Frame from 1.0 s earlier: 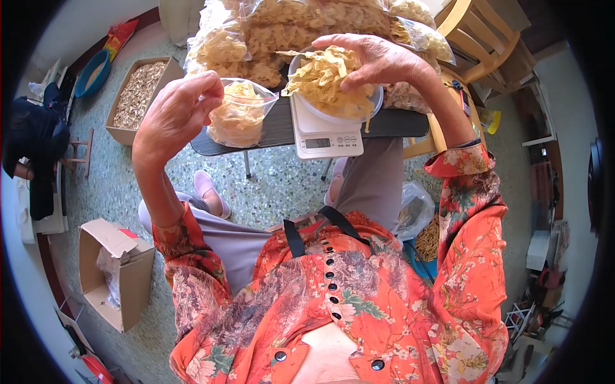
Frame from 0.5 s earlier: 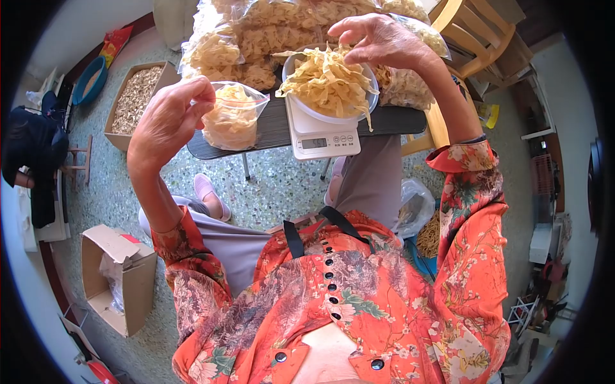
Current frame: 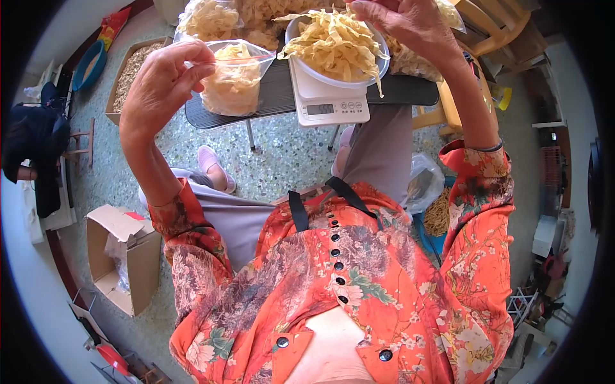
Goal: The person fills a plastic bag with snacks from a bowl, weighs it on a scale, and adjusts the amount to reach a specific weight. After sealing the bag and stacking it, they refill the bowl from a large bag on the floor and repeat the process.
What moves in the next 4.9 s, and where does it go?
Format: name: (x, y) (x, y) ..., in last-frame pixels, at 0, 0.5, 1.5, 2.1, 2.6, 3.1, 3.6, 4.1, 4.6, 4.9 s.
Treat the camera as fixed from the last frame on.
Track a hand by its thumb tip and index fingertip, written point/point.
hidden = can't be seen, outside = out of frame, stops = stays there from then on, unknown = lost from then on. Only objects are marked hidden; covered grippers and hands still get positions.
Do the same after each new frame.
clear zip bag of yellow snacks: (234, 81) (234, 75) (223, 76) (212, 90) (226, 78) (246, 70) (271, 148) (289, 141) (306, 144) (306, 154)
left hand: (211, 69)/(209, 66) (211, 64)/(206, 61) (213, 75)/(209, 49) (192, 78)/(185, 69) (187, 70)/(177, 57) (234, 86)/(209, 52) (276, 134)/(253, 126) (287, 148)/(268, 123) (283, 141)/(263, 132) (281, 145)/(265, 135)
right hand: (357, 6)/(350, 2) (270, 70)/(252, 52) (238, 35)/(238, 28) (201, 33)/outside (235, 81)/(229, 36) (250, 136)/(237, 64) (284, 130)/(247, 63) (293, 95)/(275, 95) (304, 97)/(291, 94) (299, 109)/(286, 102)

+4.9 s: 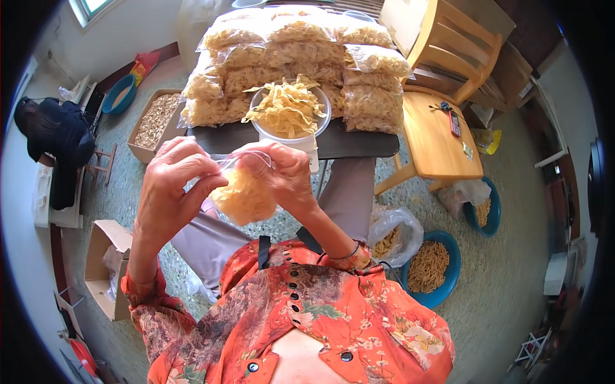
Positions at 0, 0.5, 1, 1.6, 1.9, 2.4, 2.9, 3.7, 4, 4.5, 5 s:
clear zip bag of yellow snacks: (244, 190) (247, 201) (273, 142) (346, 127) (344, 132) (358, 147) (361, 126) (401, 123) (400, 124) (400, 128) hidden
left hand: (224, 181)/(214, 174) (234, 198)/(222, 186) (243, 133)/(225, 134) (334, 99)/(329, 98) (340, 90)/(333, 95) (379, 120)/(367, 124) (379, 89)/(368, 91) (341, 57)/(336, 44) (332, 81)/(345, 46) (341, 60)/(351, 55) (349, 64)/(362, 57)
right hand: (242, 159)/(236, 154) (233, 180)/(230, 169) (313, 193)/(278, 141) (374, 148)/(359, 131) (396, 157)/(364, 129) (362, 159)/(363, 127) (364, 157)/(369, 123) (398, 150)/(406, 130) stops

